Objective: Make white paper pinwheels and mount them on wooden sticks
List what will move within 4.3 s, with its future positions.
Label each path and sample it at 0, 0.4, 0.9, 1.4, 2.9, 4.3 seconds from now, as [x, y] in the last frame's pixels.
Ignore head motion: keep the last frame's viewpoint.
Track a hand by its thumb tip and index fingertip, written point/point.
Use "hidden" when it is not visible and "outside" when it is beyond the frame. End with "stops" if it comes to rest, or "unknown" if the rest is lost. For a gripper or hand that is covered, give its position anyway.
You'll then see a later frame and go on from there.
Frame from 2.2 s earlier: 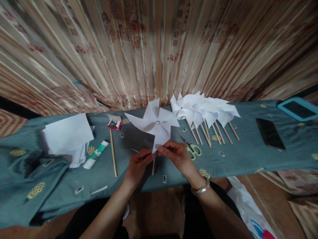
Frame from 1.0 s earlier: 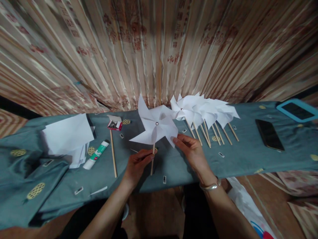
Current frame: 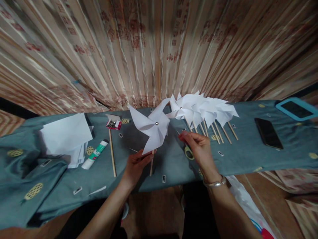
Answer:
white paper pinwheel on a wooden stick: [157, 124] [162, 127] [158, 124] [158, 125] [156, 124] [166, 128]
left hand: [156, 156]/[155, 151] [158, 159]/[157, 154] [156, 157]/[156, 153] [157, 156]/[157, 155] [155, 156]/[156, 152] [162, 159]/[163, 156]
right hand: [181, 133]/[178, 140] [178, 130]/[174, 128] [175, 136]/[172, 137] [171, 141]/[169, 145] [169, 144]/[170, 146] [192, 131]/[191, 127]

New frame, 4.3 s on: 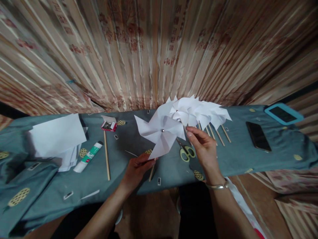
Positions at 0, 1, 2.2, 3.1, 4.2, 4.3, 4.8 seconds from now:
white paper pinwheel on a wooden stick: [162, 131] [155, 126] [160, 131] [155, 126] [157, 117] [163, 112] [179, 108]
left hand: [158, 161]/[158, 159] [153, 158]/[154, 155] [154, 162]/[154, 157] [153, 157]/[154, 153] [154, 155]/[153, 146] [151, 155]/[150, 147] [131, 164]/[133, 155]
right hand: [187, 133]/[187, 130] [160, 151]/[162, 155] [182, 137]/[182, 136] [164, 149]/[165, 153] [156, 158]/[155, 162] [161, 153]/[162, 160] [185, 142]/[187, 147]

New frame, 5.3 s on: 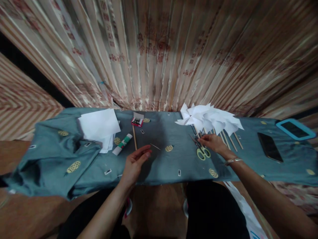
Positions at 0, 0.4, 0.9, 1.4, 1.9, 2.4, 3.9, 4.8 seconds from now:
square sheet of white paper: [100, 123] [100, 123] [100, 123] [100, 123] [100, 123] [99, 126] [165, 161] [173, 162]
left hand: [152, 152]/[149, 147] [146, 156]/[146, 151] [135, 164]/[141, 165] [145, 177]/[150, 183] [151, 184]/[151, 196] [152, 184]/[152, 193] [155, 169]/[153, 159] [165, 172]/[169, 170]
right hand: [198, 139]/[200, 145] [184, 144]/[184, 145] [113, 134]/[114, 137] [94, 162]/[97, 165] [119, 133]/[120, 135] [115, 130]/[118, 132] [184, 179]/[180, 176] [186, 174]/[177, 167]

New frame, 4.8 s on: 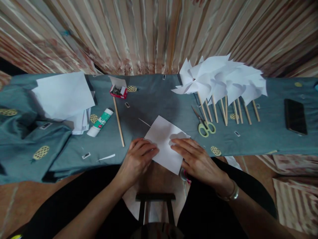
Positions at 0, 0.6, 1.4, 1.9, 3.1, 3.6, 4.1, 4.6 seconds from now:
square sheet of white paper: [165, 143] [159, 133] [158, 132] [158, 132] [159, 132] [161, 132] [161, 134] [161, 136]
left hand: [154, 154]/[160, 151] [149, 148]/[150, 132] [165, 164]/[164, 143] [165, 163]/[164, 143] [164, 161]/[164, 142] [142, 165]/[147, 149] [138, 172]/[141, 156] [139, 170]/[141, 155]
right hand: [181, 155]/[170, 148] [171, 131]/[170, 131] [170, 127]/[171, 129] [171, 126]/[171, 129] [168, 138]/[174, 121] [187, 134]/[188, 122] [194, 133]/[190, 119] [176, 131]/[175, 131]

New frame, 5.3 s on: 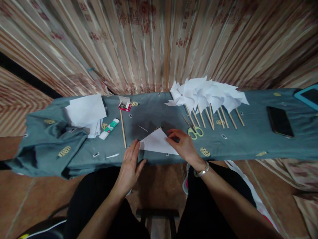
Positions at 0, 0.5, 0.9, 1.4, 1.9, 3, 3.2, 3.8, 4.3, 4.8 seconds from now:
square sheet of white paper: [158, 143] [171, 131] [166, 137] [162, 139] [158, 137] [157, 134] [157, 135] [157, 134] [157, 133] [160, 135]
left hand: [144, 159]/[141, 142] [161, 146]/[173, 138] [154, 145]/[160, 145] [149, 148]/[155, 147] [150, 149]/[152, 144] [166, 160]/[164, 142] [166, 160]/[163, 142] [166, 159]/[164, 142] [167, 160]/[164, 142] [156, 161]/[155, 144]
right hand: [167, 137]/[168, 139] [169, 144]/[165, 145] [180, 145]/[167, 138] [174, 148]/[167, 146] [168, 137]/[168, 136] [167, 130]/[167, 132] [167, 130]/[167, 132] [167, 130]/[167, 131] [165, 140]/[169, 126] [182, 136]/[182, 123]

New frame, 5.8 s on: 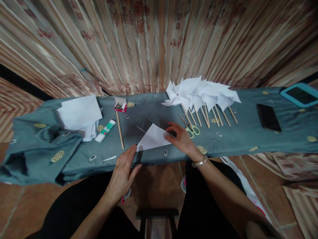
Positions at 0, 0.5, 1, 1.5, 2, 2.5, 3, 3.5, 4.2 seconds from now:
square sheet of white paper: [154, 138] [163, 131] [166, 131] [163, 130] [147, 122] [143, 121] [140, 114] [136, 110] [140, 106]
scissors with light green handles: [189, 127] [189, 127] [189, 127] [189, 127] [189, 127] [184, 135] [174, 133] [174, 138] [168, 137]
left hand: [139, 164]/[137, 147] [149, 136]/[151, 131] [162, 142]/[158, 150] [151, 129]/[151, 133] [138, 125]/[137, 127] [133, 125]/[134, 125] [128, 118]/[127, 117] [126, 117]/[125, 117] [131, 112]/[129, 112]
right hand: [165, 136]/[165, 133] [182, 133]/[182, 134] [186, 132]/[185, 131] [164, 132]/[164, 132] [182, 127]/[180, 125] [190, 141]/[189, 137] [177, 141]/[176, 136] [176, 145]/[166, 139] [171, 141]/[165, 136]

